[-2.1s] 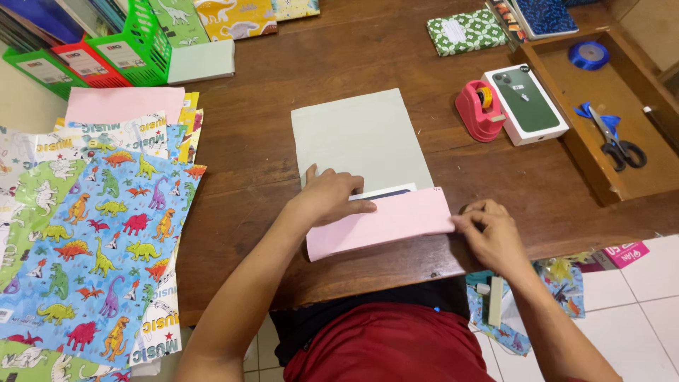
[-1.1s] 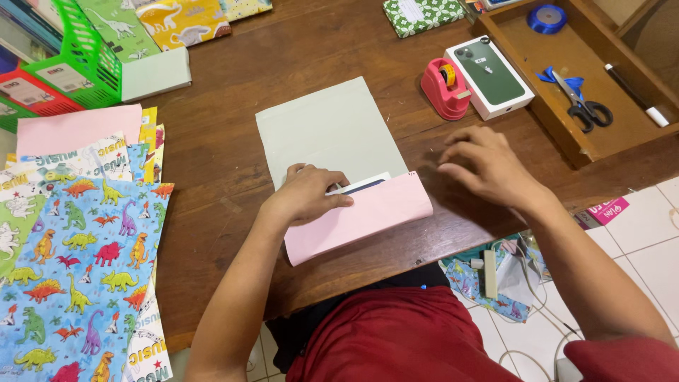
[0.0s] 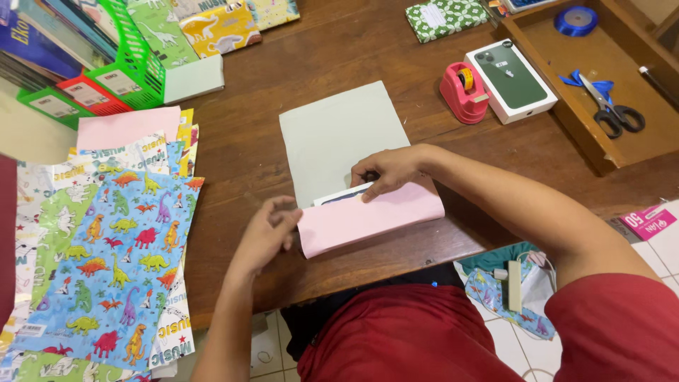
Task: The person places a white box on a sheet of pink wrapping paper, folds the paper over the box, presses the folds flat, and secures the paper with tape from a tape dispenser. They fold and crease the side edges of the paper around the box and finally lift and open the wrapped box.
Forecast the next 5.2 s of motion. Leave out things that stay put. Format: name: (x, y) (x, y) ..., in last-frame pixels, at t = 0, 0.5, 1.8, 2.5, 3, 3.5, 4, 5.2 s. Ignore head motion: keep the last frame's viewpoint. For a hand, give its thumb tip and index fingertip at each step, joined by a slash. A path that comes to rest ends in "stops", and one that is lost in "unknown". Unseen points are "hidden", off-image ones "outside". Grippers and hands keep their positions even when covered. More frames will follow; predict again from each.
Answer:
pink wrapping paper: (358, 170) (356, 168) (344, 171) (345, 172) (342, 170) (329, 161) (320, 155) (328, 148)
white box: (346, 196) (346, 191) (332, 196) (330, 198) (324, 197) hidden hidden hidden
left hand: (299, 212)/(294, 200) (274, 223)/(255, 197) (335, 134)/(335, 112) (338, 140)/(334, 115) (344, 131)/(334, 116) (332, 234)/(323, 195) (314, 186)/(313, 167) (313, 180)/(315, 161)
right hand: (364, 203)/(357, 194) (366, 198)/(358, 191) (353, 203)/(346, 194) (352, 205)/(343, 192) (369, 243)/(346, 199) (366, 211)/(348, 184) (365, 171)/(359, 148) (340, 205)/(307, 164)

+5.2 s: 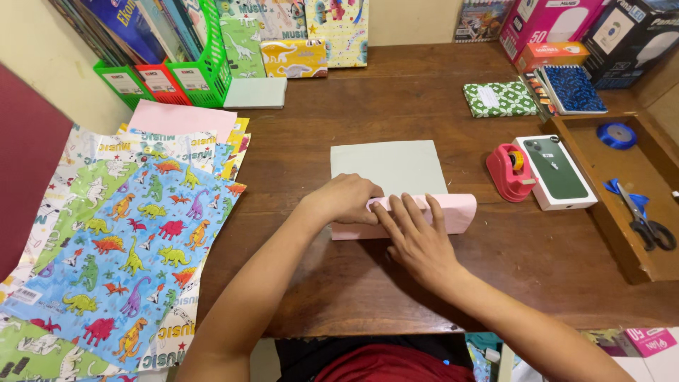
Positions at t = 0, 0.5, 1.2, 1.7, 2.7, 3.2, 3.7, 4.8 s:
pink wrapping paper: (397, 193) (392, 187) (390, 185) (393, 188) (394, 189) (393, 198) (395, 198) (385, 200)
left hand: (374, 220)/(376, 201) (375, 193)/(376, 192) (383, 153)/(391, 149) (373, 162)/(394, 156) (385, 163)/(384, 149) (385, 227)/(379, 215) (385, 226)/(383, 214) (399, 253)/(386, 245)
right hand: (394, 250)/(378, 204) (397, 231)/(377, 175) (395, 228)/(373, 174) (401, 226)/(377, 178) (402, 225)/(393, 191) (413, 225)/(419, 201) (431, 222)/(426, 204) (421, 217)/(407, 200)

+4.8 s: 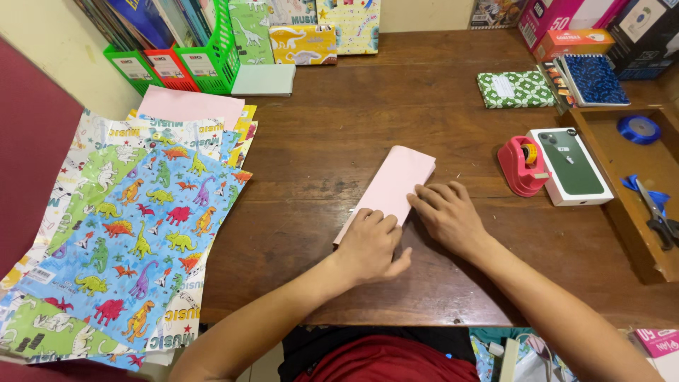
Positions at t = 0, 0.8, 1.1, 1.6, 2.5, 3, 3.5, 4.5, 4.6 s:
pink wrapping paper: (388, 194) (390, 214) stops
left hand: (401, 249)/(388, 240) (405, 239)/(403, 197) stops
right hand: (425, 213)/(411, 195) (432, 210)/(425, 199) (432, 206)/(429, 194) (414, 220)/(411, 208) (406, 220)/(403, 213) (408, 218)/(407, 213) (405, 220)/(402, 214) stops

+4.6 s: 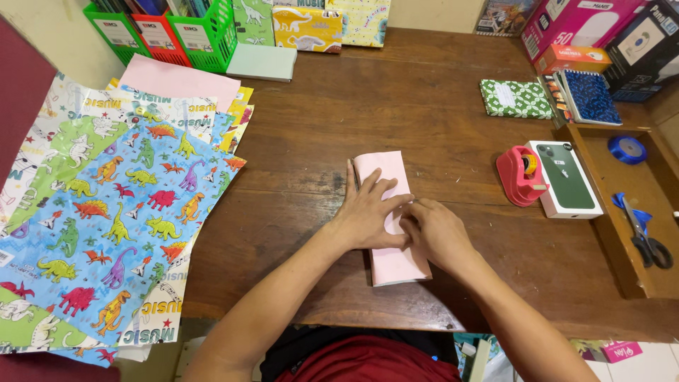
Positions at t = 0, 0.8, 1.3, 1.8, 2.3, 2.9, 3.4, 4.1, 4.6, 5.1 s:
right hand: (404, 223)/(408, 217) (406, 225)/(406, 218) (411, 234)/(408, 225) (405, 228)/(402, 218) (408, 227)/(408, 217) (411, 236)/(406, 223) (410, 237)/(402, 220) (409, 227)/(406, 217) (405, 232)/(400, 216) (439, 226)/(439, 224)

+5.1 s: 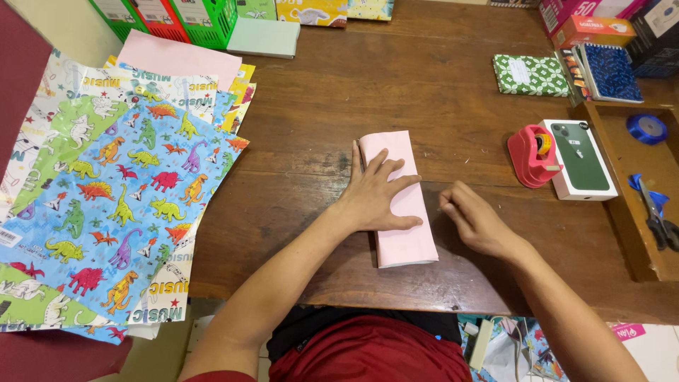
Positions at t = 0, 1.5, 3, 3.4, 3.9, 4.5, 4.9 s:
piece of clear tape: hidden (541, 162) (537, 167) (536, 171) (448, 200) (421, 208) (419, 206)
right hand: (446, 208)/(447, 206) (541, 161)/(540, 165) (544, 178)/(538, 169) (532, 192)/(536, 171) (463, 210)/(461, 208) (434, 217)/(428, 205) (441, 223)/(421, 204)

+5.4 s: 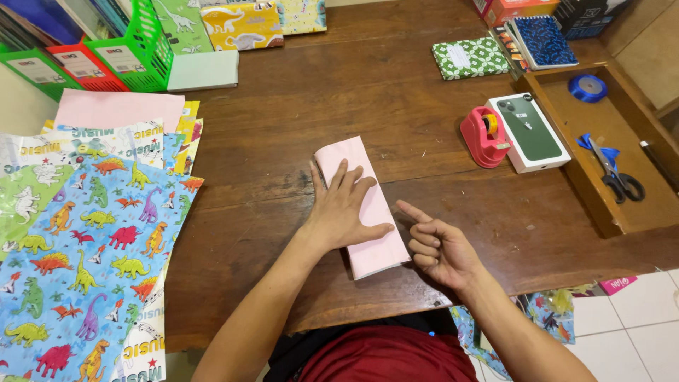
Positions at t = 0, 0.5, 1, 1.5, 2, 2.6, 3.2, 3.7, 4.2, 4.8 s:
pink wrapping paper: (361, 207) (362, 206) (362, 206) (362, 205) (363, 206) (364, 205) (364, 204) (363, 204) (357, 188) (375, 170)
piece of clear tape: (397, 205) (386, 187) (383, 187) (382, 188) (383, 188) (384, 190) hidden hidden hidden hidden
left hand: (388, 233)/(369, 180) (389, 231)/(369, 182) (389, 231)/(375, 184) (390, 230)/(374, 190) (390, 230)/(375, 190) (390, 231)/(376, 190) (391, 229)/(380, 189) (387, 224)/(367, 165) (351, 183)/(333, 156) (330, 191)/(322, 173)
right hand: (422, 225)/(399, 204) (408, 204)/(387, 185) (406, 204)/(385, 185) (410, 199)/(398, 182) (388, 184)/(387, 192) (385, 190)/(390, 185) (398, 206)/(385, 192) (404, 208)/(384, 190) (374, 219)/(381, 180) (429, 166)/(420, 140)

